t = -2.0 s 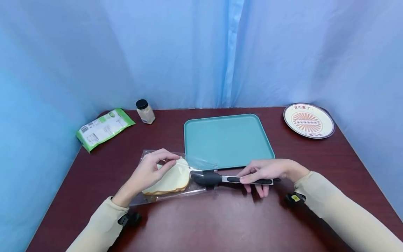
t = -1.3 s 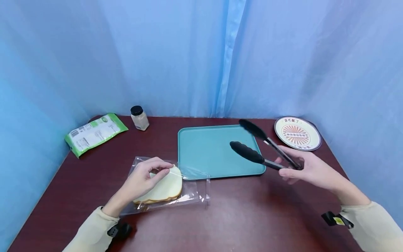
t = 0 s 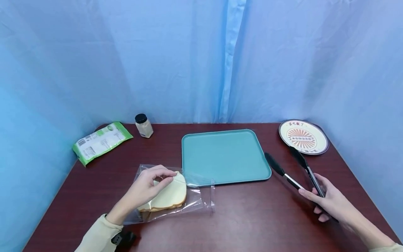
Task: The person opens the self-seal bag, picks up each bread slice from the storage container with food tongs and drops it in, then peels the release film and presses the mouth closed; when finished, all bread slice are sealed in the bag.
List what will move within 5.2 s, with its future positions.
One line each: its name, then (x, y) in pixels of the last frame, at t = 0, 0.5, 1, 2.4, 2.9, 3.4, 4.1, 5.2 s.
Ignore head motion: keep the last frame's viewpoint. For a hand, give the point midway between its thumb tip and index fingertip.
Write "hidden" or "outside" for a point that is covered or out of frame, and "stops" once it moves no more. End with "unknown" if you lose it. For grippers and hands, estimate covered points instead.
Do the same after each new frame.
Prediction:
black and steel food tongs: (299, 177) (300, 180) (302, 184) stops
clear self-seal bag with bread slices: (170, 193) (171, 192) (171, 193) (171, 193) (169, 195) (171, 195) (171, 194) (201, 187)
left hand: (179, 177) (181, 178) (180, 178) (181, 178) (193, 169) (202, 176) (197, 177) (198, 157)
right hand: (309, 179) (308, 180) (310, 185) (309, 174) (248, 183) (226, 220) (216, 217) (230, 165)

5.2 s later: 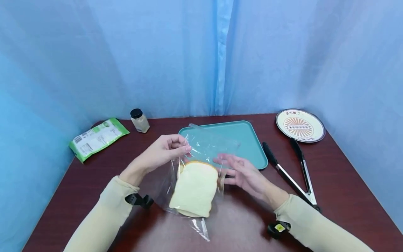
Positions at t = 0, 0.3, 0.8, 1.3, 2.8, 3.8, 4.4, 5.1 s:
clear self-seal bag with bread slices: (197, 178) (202, 177) (203, 178) (207, 174) (211, 172) (212, 171) (216, 170) (216, 170)
left hand: (193, 150) (191, 150) (192, 151) (188, 153) (185, 150) (185, 145) (196, 142) (192, 138)
right hand: (225, 156) (227, 146) (223, 149) (232, 139) (247, 142) (252, 125) (212, 132) (199, 134)

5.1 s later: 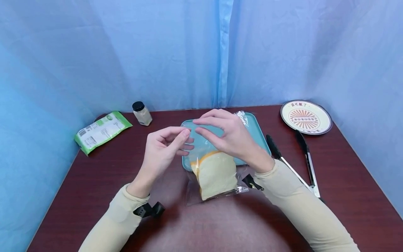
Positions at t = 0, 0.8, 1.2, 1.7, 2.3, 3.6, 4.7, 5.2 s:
clear self-seal bag with bread slices: (217, 165) (212, 165) (211, 166) (210, 168) (209, 168) (207, 162) stops
thin clear release film strip: hidden hidden hidden hidden hidden (232, 116) (276, 107) (293, 126)
left hand: (193, 132) (191, 136) (192, 137) (196, 140) (197, 142) (180, 129) (178, 128) (182, 130)
right hand: (199, 128) (196, 134) (195, 136) (196, 139) (200, 138) (262, 108) (301, 104) (322, 114)

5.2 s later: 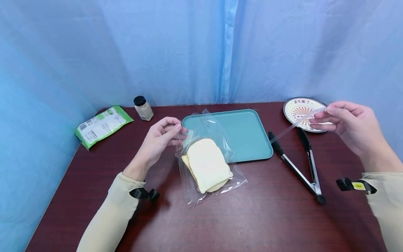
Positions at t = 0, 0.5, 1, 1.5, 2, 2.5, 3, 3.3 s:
thin clear release film strip: (297, 124) (298, 133) (316, 130) (291, 138) (284, 139) (283, 136) (287, 125) (288, 146)
right hand: (327, 112) (329, 127) (329, 105) (291, 115) (277, 122) (278, 107) (286, 91) (294, 78)

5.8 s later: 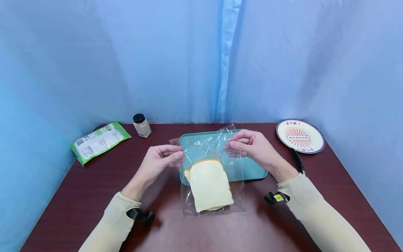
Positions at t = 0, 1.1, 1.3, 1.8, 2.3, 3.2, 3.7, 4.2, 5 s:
clear self-seal bag with bread slices: (210, 175) (209, 172) (209, 171) (211, 168) stops
left hand: (186, 152) (186, 143) (184, 143) (184, 145) (184, 150) (185, 146) (187, 147) (187, 146) (194, 148)
right hand: (234, 144) (241, 144) (244, 145) (247, 143) (251, 144) (256, 142) (253, 142) stops

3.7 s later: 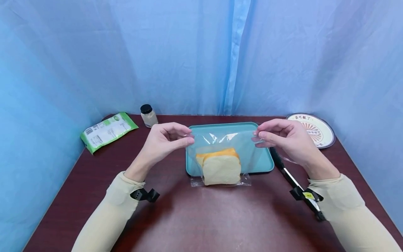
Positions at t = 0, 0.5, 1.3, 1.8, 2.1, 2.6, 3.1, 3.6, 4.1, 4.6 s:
clear self-seal bag with bread slices: (221, 160) (222, 158) (221, 159) (223, 159) (223, 160) (224, 160) (225, 163) (225, 166) stops
left hand: (195, 138) (195, 136) (201, 139) (205, 141) (209, 141) (214, 141) (222, 144) (224, 146) (225, 150) (225, 151)
right hand: (262, 134) (263, 131) (261, 131) (251, 135) (246, 136) (245, 135) (234, 146) (232, 152) stops

